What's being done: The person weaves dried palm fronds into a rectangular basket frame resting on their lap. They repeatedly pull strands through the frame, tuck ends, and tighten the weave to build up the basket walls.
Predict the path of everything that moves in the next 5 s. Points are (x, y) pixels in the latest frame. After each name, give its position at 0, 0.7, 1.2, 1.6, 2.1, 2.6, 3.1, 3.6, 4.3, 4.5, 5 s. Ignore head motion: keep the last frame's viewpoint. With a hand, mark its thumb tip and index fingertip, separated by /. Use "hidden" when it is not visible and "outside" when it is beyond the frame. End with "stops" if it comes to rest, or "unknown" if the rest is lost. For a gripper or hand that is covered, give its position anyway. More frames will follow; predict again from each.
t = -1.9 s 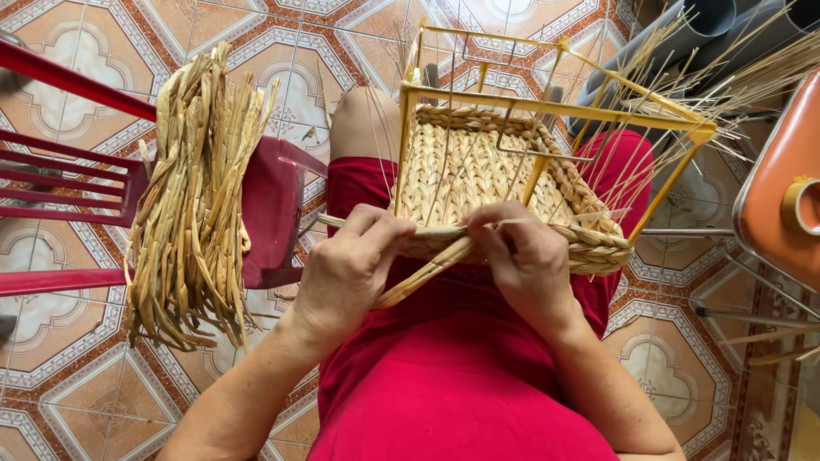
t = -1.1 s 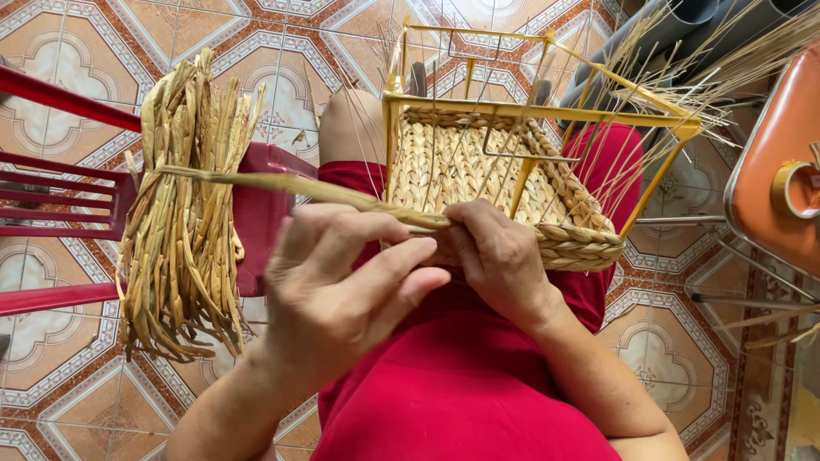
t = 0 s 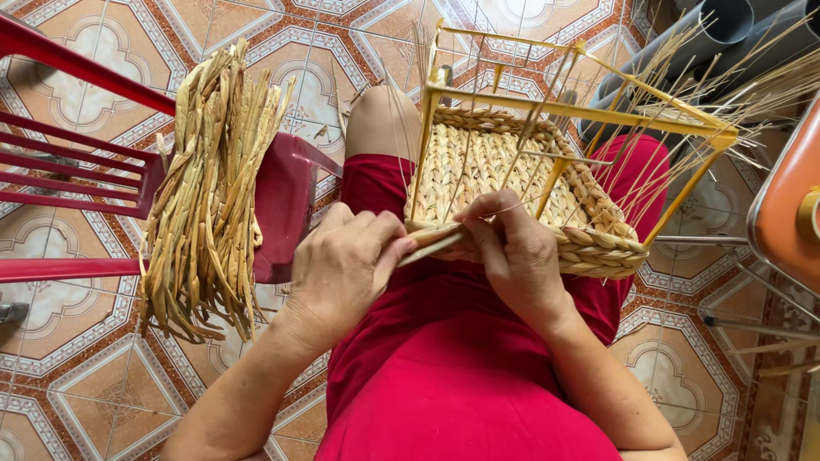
rectangular woven basket with yellow frame: (538, 173) (534, 167) (543, 170) (521, 159) (494, 144) (499, 141) (499, 143) (515, 146) (518, 141) (520, 142) (519, 148)
dried frond strand with pale tip: (429, 236) (430, 241) (430, 245) (405, 267) (385, 262) (385, 262) (385, 262) (385, 262) (419, 242) (419, 252) (428, 259)
short thin dried frond strand: (429, 250) (411, 192) (463, 177) (416, 216) (407, 202) (407, 202) (407, 202) (407, 202) (438, 211) (447, 214) hidden
long dried frond strand with dark tip: hidden hidden hidden hidden hidden (212, 168) (173, 128) (372, 253) (344, 231) (334, 224) (333, 201)
left hand: (410, 242)/(395, 220) (412, 224)/(398, 215) (451, 223)/(446, 213) (402, 223)/(390, 208) (258, 180)/(255, 173) (235, 190)/(236, 192) (168, 160)/(185, 161) (311, 254)/(309, 230) (428, 212)/(422, 198) (431, 223)/(424, 205) (437, 219)/(429, 206)
right hand: (469, 219)/(476, 209) (445, 223)/(448, 210) (470, 212)/(469, 199) (443, 226)/(443, 205) (494, 199)/(499, 175) (512, 213)/(510, 194) (507, 222)/(497, 208) (504, 250)/(504, 241) (455, 209)/(458, 201) (464, 230)/(470, 221) (448, 233)/(454, 227)

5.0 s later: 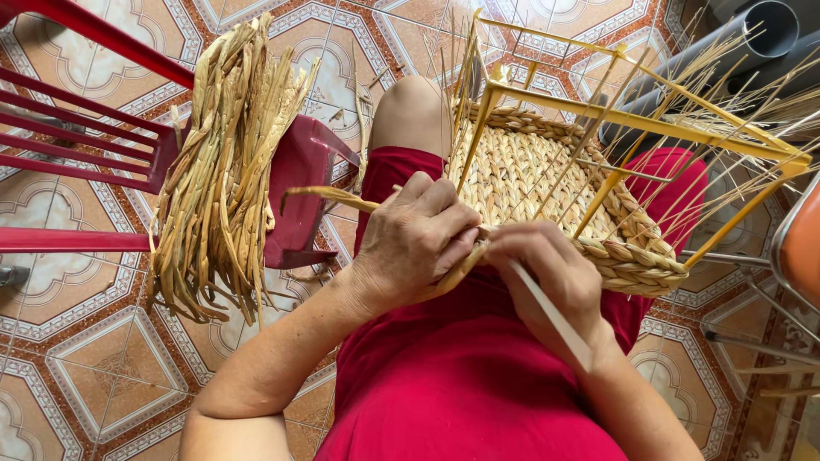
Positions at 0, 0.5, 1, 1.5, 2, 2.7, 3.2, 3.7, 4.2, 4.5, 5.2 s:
rectangular woven basket with yellow frame: (579, 170) (579, 171) (585, 171) (581, 176) (582, 172) (585, 174) (590, 179) (644, 175) (547, 142) (526, 152) (519, 136)
dried frond strand with pale tip: (459, 270) (455, 236) (419, 254) (385, 272) (411, 256) (341, 193) (438, 217) (439, 212) (565, 338) (558, 295) (547, 276)
short thin dried frond strand: hidden hidden hidden (429, 254) (419, 238) hidden hidden hidden hidden hidden hidden
long dried frond strand with dark tip: (372, 206) (442, 235) (312, 138) (436, 74) (373, 215) (443, 244) (446, 230) (445, 198) (557, 320) (490, 293) (527, 218)
left hand: (480, 235)/(473, 220) (435, 248)/(453, 216) (461, 296)/(440, 246) (444, 196)/(465, 170) (364, 202)/(354, 209) (460, 285)/(451, 218) (439, 218)/(437, 205) (404, 149)/(422, 126) (371, 108)/(360, 70) (398, 152)/(377, 120) (522, 185)/(536, 182)
right hand: (490, 251)/(499, 247) (521, 200)/(522, 202) (479, 216)/(482, 211) (471, 204)/(480, 199) (476, 218)/(468, 188) (469, 217)/(474, 170) (467, 227)/(467, 181) (532, 205)/(557, 176) (739, 242)/(751, 206) (656, 226)/(665, 205) (645, 208)/(656, 189)

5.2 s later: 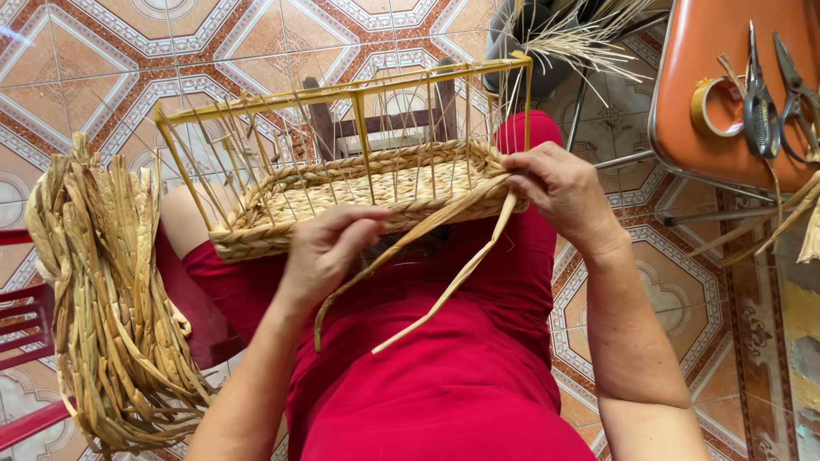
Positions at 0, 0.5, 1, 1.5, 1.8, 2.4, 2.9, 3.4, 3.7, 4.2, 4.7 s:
dried frond strand with pale tip: (461, 275) (460, 294) (460, 312) (464, 289) (460, 301) (427, 235) (500, 212) (468, 192) (456, 195) (450, 206) (445, 216)
long dried frond strand with dark tip: (397, 246) (396, 206) (404, 225) (510, 178) (526, 149) (457, 166) (476, 156) (465, 224) (459, 208) (426, 219) (333, 184)
left hand: (371, 222)/(386, 211) (494, 191)/(494, 187) (505, 212)/(515, 166) (489, 191)/(486, 179) (507, 235)/(489, 176) (433, 147)/(466, 161) (501, 203)/(506, 188) (476, 246)/(450, 207) (442, 215)/(429, 209) (462, 191)/(467, 168) (434, 201)/(406, 147)
right hand: (508, 180)/(507, 159) (524, 170)/(524, 162) (519, 171)/(515, 164) (511, 178)/(511, 175) (508, 168)/(510, 162) (494, 180)/(495, 170) (498, 177)/(491, 166) (492, 171)/(491, 161) (487, 200)/(483, 173) (487, 178)/(485, 170) (468, 182)/(459, 176)

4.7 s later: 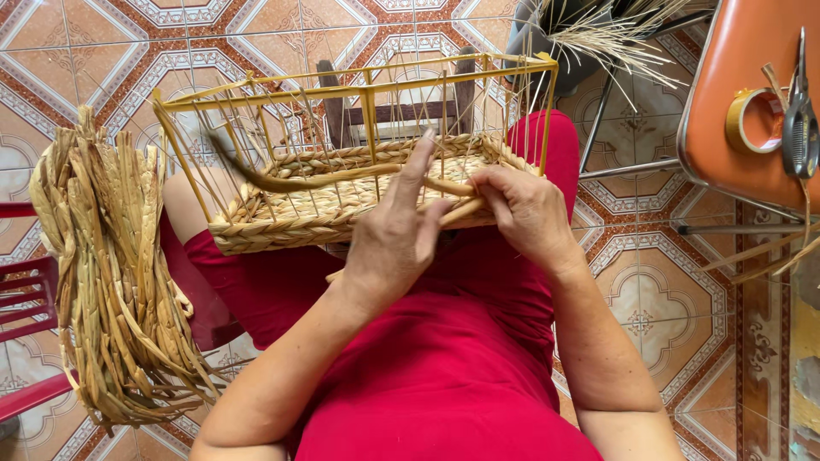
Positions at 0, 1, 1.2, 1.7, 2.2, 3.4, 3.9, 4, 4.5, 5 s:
dried frond strand with pale tip: (455, 215) (418, 136) (481, 163) (439, 201) (450, 199) (439, 214) (451, 185) (454, 179) (467, 148) (403, 204)
long dried frond strand with dark tip: (340, 177) (330, 264) (349, 256) (399, 235) (450, 214) (331, 190) (326, 238) (300, 252) (307, 248) (392, 236)
left hand: (446, 204)/(419, 145) (477, 204)/(455, 195) (470, 182)/(472, 152) (428, 215)/(423, 176) (432, 223)/(444, 194) (428, 217)/(413, 177) (414, 222)/(423, 202) (406, 212)/(409, 201) (442, 184)/(442, 177) (388, 210)/(384, 197)
right hand: (483, 181)/(474, 174) (480, 186)/(478, 171) (487, 186)/(487, 181) (474, 196)/(462, 187) (503, 158)/(499, 166) (458, 196)/(447, 186) (474, 168)/(470, 170) (444, 212)/(443, 188) (458, 190)/(455, 173) (441, 197)/(427, 188)

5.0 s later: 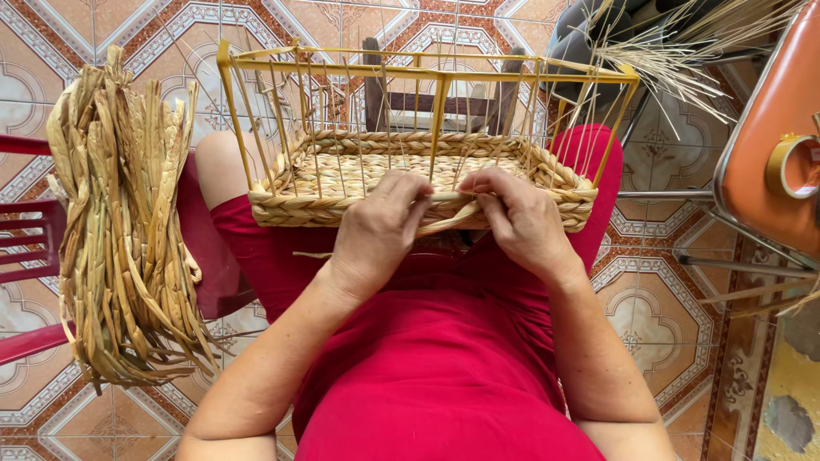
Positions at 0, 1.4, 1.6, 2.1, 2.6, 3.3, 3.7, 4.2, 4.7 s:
rectangular woven basket with yellow frame: (425, 146) (429, 147) (428, 147) (418, 149) (421, 149) (431, 147) (433, 147) (437, 153) (470, 145)
dried frond strand with pale tip: (446, 197) hidden hidden hidden (438, 172) hidden hidden hidden hidden
long dried frond strand with dark tip: (429, 228) (476, 153) (363, 185) (332, 220) (377, 231) (431, 244) (417, 252) stops
left hand: (432, 201)/(431, 188) (470, 186)/(464, 191) (443, 217)/(444, 187) (433, 250)/(427, 198) (413, 196)/(403, 185) (425, 177)/(427, 143) (287, 196)/(277, 191) (277, 210)/(284, 186) (176, 190)/(171, 182)
right hand: (482, 196)/(470, 185) (479, 178)/(474, 169) (457, 194)/(450, 178) (464, 184)/(463, 164) (450, 185)/(451, 179) (439, 187)/(431, 175) (614, 190)/(625, 172) (605, 186)/(605, 167) (612, 188)/(608, 171)

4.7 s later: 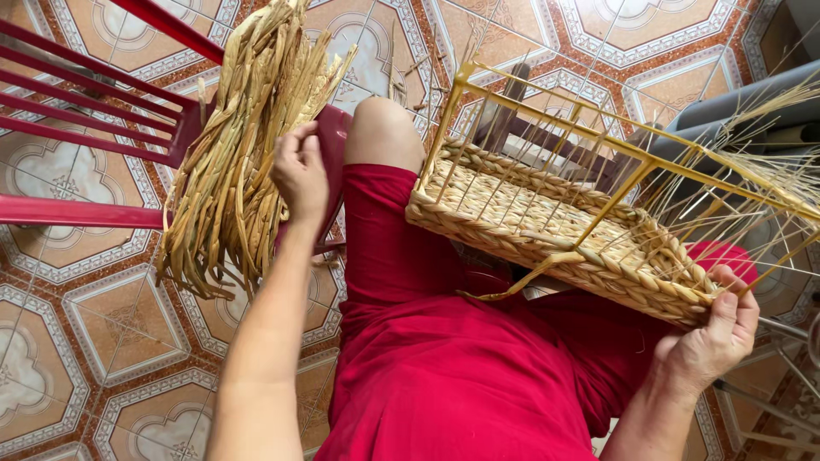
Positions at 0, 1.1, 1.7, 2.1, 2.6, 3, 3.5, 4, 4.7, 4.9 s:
rectangular woven basket with yellow frame: (596, 199) (608, 199) (621, 203) (609, 198) (596, 200) (596, 200) (604, 200) stops
long dried frond strand with dark tip: (519, 283) (519, 283) (519, 283) (519, 283) (522, 298) (522, 293) (541, 242) (527, 188) (502, 205) (490, 208)
long tan dried frond strand: hidden (453, 227) (416, 216) (431, 236) (417, 226) (415, 228) (420, 226) (419, 233) (427, 278) (480, 276)
left hand: (314, 135)/(312, 126) (443, 226)/(444, 209) (567, 253)/(582, 236) (575, 238)/(583, 226) (568, 239)/(560, 225) (570, 235)/(560, 231) (542, 253)/(552, 231) (571, 247)/(557, 239) (532, 231)/(544, 213) (517, 232)/(519, 213)
right hand: (731, 296)/(734, 278) (639, 330)/(667, 287) (570, 272)/(593, 241) (597, 263)/(601, 249) (586, 242)/(595, 236) (591, 244)/(596, 236) (604, 244)/(610, 222) (576, 231)/(582, 225) (576, 239)/(570, 225) (576, 226)/(581, 221)

